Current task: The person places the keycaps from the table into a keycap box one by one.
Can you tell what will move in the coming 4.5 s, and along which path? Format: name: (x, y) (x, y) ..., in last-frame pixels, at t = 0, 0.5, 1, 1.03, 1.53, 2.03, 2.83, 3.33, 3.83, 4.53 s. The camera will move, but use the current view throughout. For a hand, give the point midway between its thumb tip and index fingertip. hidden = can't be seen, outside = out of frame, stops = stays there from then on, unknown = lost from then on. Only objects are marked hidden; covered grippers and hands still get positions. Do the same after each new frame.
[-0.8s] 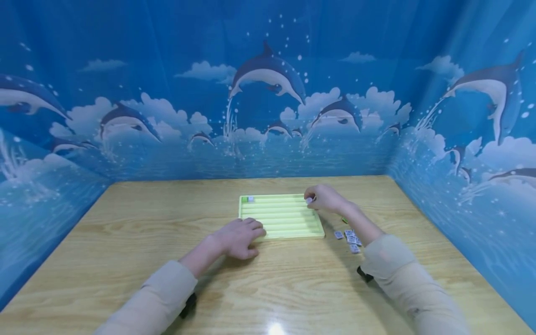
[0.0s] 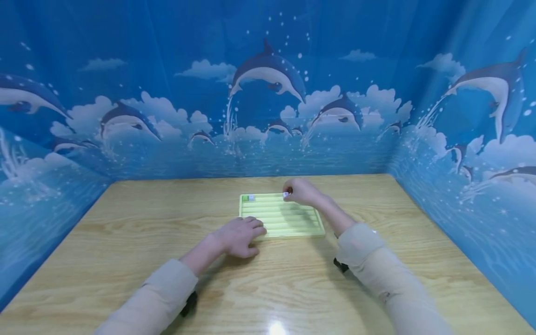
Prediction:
pale lavender keycap: (286, 195) (269, 192) (262, 194) (262, 193) (257, 196) stops
right hand: (284, 198) (267, 195) (262, 197) (261, 197) (258, 198) (258, 199) (256, 198) (258, 194) (271, 192) (315, 201)

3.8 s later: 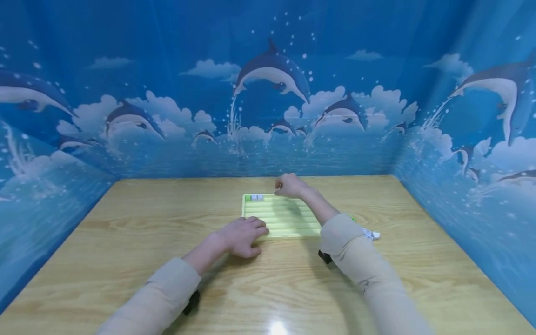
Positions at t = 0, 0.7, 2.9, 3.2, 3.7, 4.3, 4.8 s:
green keycap: (350, 219) (350, 219) hidden (341, 208) (331, 205) (313, 198) (301, 198)
right hand: (274, 192) (318, 201) (346, 212) (341, 210) (331, 207) (311, 201) (298, 201)

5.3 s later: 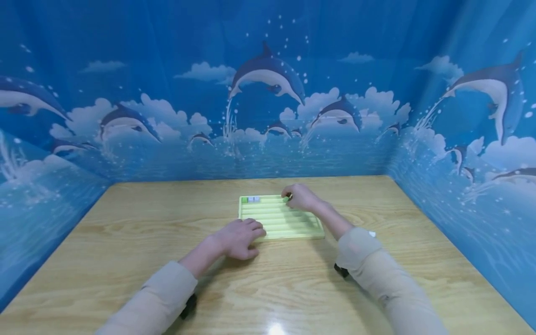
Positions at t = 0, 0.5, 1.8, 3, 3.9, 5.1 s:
green keycap: (286, 198) (275, 196) (263, 199) stops
right hand: (284, 201) (272, 199) (264, 201) (264, 201) (263, 199) (316, 206)

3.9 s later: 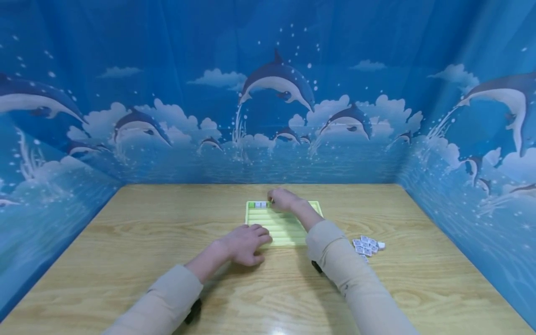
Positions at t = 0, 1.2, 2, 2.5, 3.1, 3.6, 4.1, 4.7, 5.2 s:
pale lavender keycap: hidden (346, 244) (346, 244) (345, 240) (348, 234) (347, 231) (343, 226) (332, 221) (324, 219)
right hand: (270, 204) (323, 213) (342, 243) (340, 243) (342, 235) (345, 234) (340, 227) (330, 223) (322, 221)

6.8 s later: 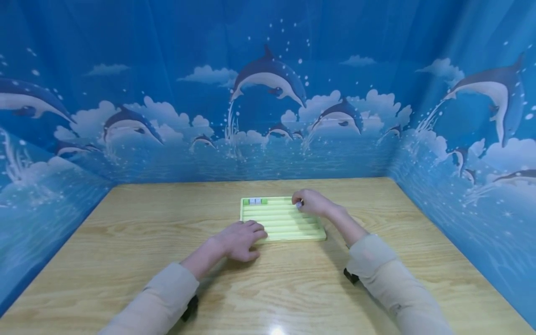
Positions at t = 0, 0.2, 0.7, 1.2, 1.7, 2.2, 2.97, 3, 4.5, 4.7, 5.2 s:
pale lavender keycap: (299, 205) (297, 204) (290, 199) (283, 196) (276, 199) (272, 201) stops
right hand: (296, 206) (293, 204) (287, 199) (281, 197) (275, 201) (270, 203) (269, 202) (269, 202) (282, 194) (290, 195) (313, 205)

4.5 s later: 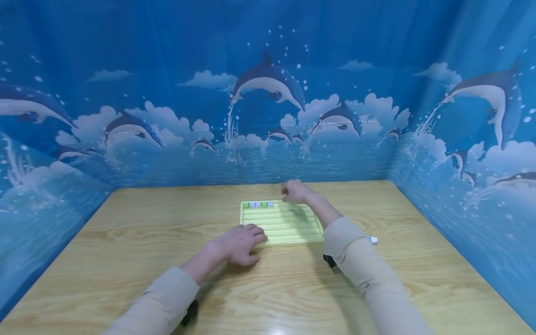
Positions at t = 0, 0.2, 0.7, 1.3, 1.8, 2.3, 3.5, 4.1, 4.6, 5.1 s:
pale lavender keycap: hidden hidden (347, 239) (347, 239) (347, 239) (347, 239) (339, 229) (334, 223) (325, 220) (314, 217)
right hand: (282, 197) (290, 198) (313, 208) (338, 221) (347, 240) (347, 242) (340, 232) (335, 229) (324, 225) (313, 223)

